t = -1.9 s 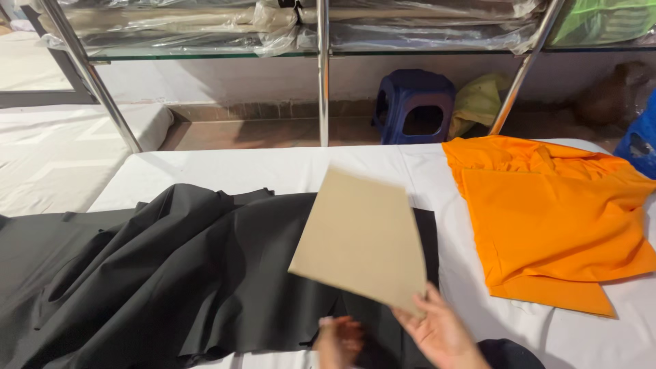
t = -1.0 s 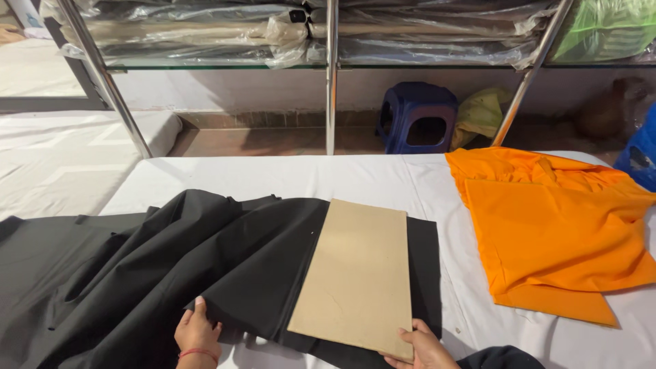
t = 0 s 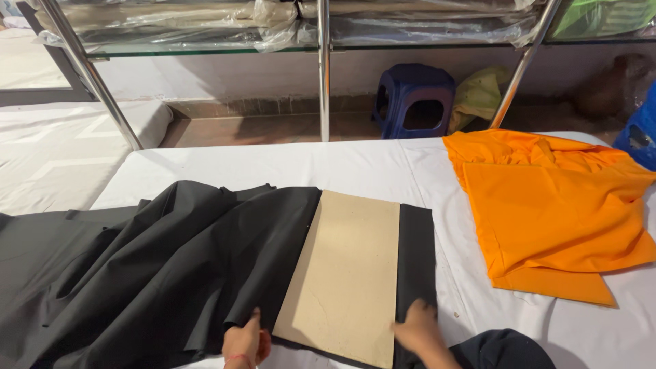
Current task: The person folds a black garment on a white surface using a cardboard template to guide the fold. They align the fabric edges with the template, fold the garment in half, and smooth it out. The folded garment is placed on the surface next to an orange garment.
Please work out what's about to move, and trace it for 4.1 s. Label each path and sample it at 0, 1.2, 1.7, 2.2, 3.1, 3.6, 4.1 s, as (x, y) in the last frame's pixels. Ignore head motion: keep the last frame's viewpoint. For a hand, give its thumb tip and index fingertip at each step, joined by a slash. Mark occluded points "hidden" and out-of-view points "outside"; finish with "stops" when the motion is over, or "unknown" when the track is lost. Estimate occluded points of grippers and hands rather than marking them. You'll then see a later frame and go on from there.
tan cardboard sheet: (346, 275) (341, 272) (351, 207) (344, 317) (260, 226) (428, 226) (483, 249)
black fabric garment: (200, 272) (201, 270) (204, 269) (251, 276) (235, 256) (243, 268) (267, 274)
left hand: (261, 306)/(265, 333) (387, 345)/(390, 329) (352, 264)/(356, 253) (322, 254)/(332, 245) (281, 222)/(292, 235) (399, 292)/(400, 263) (133, 304)/(126, 323)
right hand: (393, 325)/(417, 312) (394, 288)/(388, 284) (416, 271)/(410, 260) (449, 242)/(454, 242) (419, 219)/(404, 203) (502, 194)/(496, 206) (571, 241)/(571, 230)

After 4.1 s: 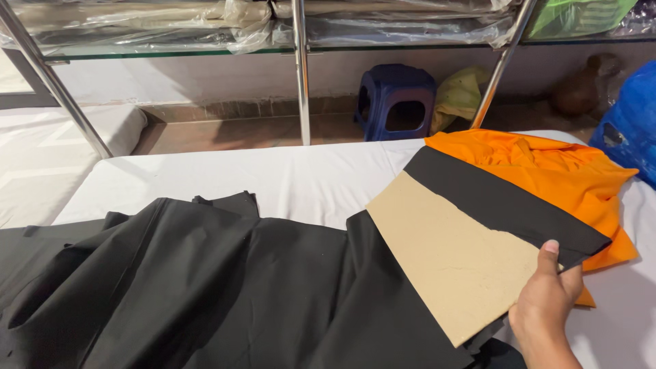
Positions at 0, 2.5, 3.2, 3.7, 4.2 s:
tan cardboard sheet: (466, 251) (409, 317) (412, 246) (351, 126) (353, 78)
black fabric garment: (246, 287) (367, 195) (362, 213) (339, 206) (335, 176)
left hand: (103, 324)/(97, 344) (358, 297)/(385, 282) (248, 193)/(256, 189) (255, 46)/(253, 45) unknown
right hand: (552, 243)/(551, 231) outside (532, 227)/(518, 201) (490, 107)/(487, 94) (501, 47)/(518, 13)

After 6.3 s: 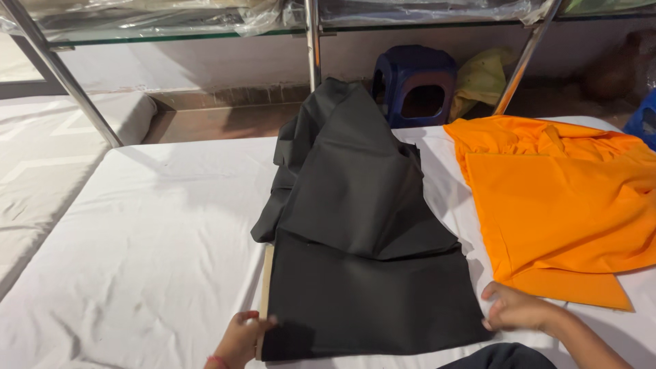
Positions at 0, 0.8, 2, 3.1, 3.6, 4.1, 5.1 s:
tan cardboard sheet: (266, 287) (269, 272) (254, 300) hidden (250, 336) (251, 337) (234, 190)
black fabric garment: (359, 231) (360, 238) (369, 254) (367, 255) (373, 262) (371, 260) (365, 214)
left hand: (275, 319)/(267, 312) (271, 307)/(281, 310) (283, 331)/(281, 308) (274, 325)/(280, 333) (291, 336)/(298, 343) (293, 341)/(302, 347) (244, 207)/(230, 184)
right hand: (485, 322)/(481, 302) (452, 259)/(463, 270) (528, 264)/(506, 256) (502, 277)/(507, 280) (503, 276)/(489, 292) (493, 289)/(482, 306) (507, 177)/(491, 176)

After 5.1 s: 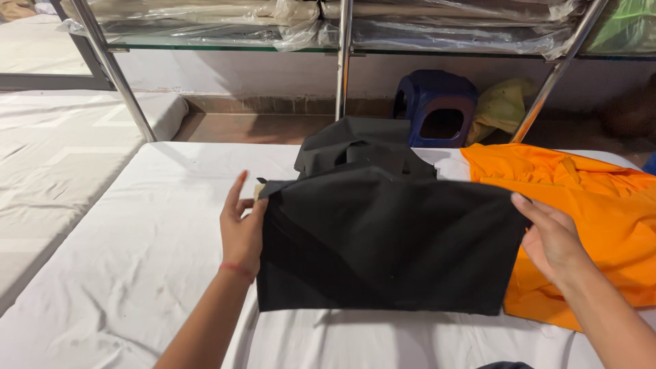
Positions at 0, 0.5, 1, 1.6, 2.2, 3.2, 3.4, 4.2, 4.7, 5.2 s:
tan cardboard sheet: (258, 191) hidden hidden hidden (256, 269) hidden hidden hidden hidden hidden
black fabric garment: (379, 225) (378, 246) (364, 248) (373, 240) (373, 238) (360, 256) (364, 250) (379, 252) stops
left hand: (266, 207)/(254, 185) (282, 283)/(275, 266) (286, 284)/(279, 280) (268, 258)/(275, 235) (273, 274)/(250, 241) (279, 263)/(277, 281) (265, 258)/(271, 280) (249, 238)/(264, 258) (260, 259)/(263, 266) (256, 250)/(262, 268)
right hand: (520, 203)/(504, 200) (544, 256)/(522, 260) (375, 264)/(353, 231) (331, 272)/(324, 256) (338, 285)/(329, 271) (337, 215)/(344, 204) (447, 198)/(465, 209) (494, 217)/(490, 227) (526, 230)/(516, 236) (512, 249)/(502, 257)

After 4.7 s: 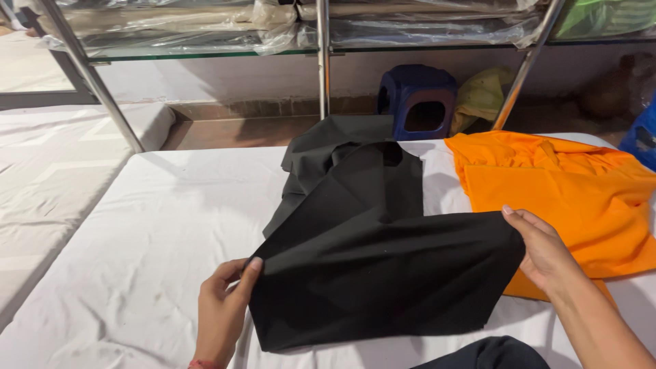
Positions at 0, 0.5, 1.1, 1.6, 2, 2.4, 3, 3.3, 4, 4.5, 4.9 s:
black fabric garment: (369, 246) (366, 244) (364, 259) (366, 257) (360, 249) (358, 248) (357, 248) (359, 245) (361, 236) (362, 259) (360, 256)
left hand: (254, 258)/(258, 264) (250, 251)/(258, 267) (310, 308)/(288, 316) (281, 325)/(266, 330) (256, 220)/(259, 235) (235, 251)/(241, 272) (247, 248)/(245, 262) (244, 238)/(252, 257) (234, 263)/(241, 280) (283, 317)/(253, 307) (266, 295)/(256, 308)
right hand: (508, 212)/(500, 219) (497, 232)/(489, 240) (442, 301)/(446, 322) (456, 313)/(465, 324) (452, 225)/(451, 230) (471, 243)/(456, 242) (457, 231)/(456, 242) (445, 235)/(460, 242) (467, 270)/(466, 284) (430, 303)/(447, 307) (440, 281)/(449, 292)

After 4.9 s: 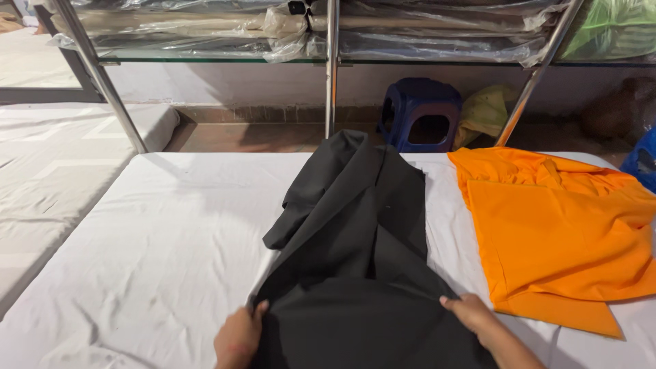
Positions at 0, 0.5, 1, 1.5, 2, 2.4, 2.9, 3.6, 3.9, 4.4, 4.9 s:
black fabric garment: (359, 266) (357, 269) (349, 239) (360, 255) (341, 220) (350, 254) (349, 271) (351, 275) (346, 270) stops
left hand: (262, 303)/(252, 316) (260, 287)/(254, 300) (226, 241)/(223, 264) (246, 256)/(248, 274) (221, 230)/(228, 244) (242, 294)/(230, 305) (254, 289)/(258, 299) (251, 281)/(245, 291) (233, 284)/(233, 293) (235, 276)/(234, 284) (228, 243)/(238, 258)
right hand: (439, 296)/(447, 307) (434, 285)/(439, 288) (477, 234)/(464, 239) (478, 239)/(476, 244) (470, 232)/(475, 227) (441, 280)/(449, 284) (419, 281)/(412, 297) (405, 272)/(398, 288) (414, 258)/(411, 268) (418, 256)/(420, 265) (431, 231)/(428, 238)

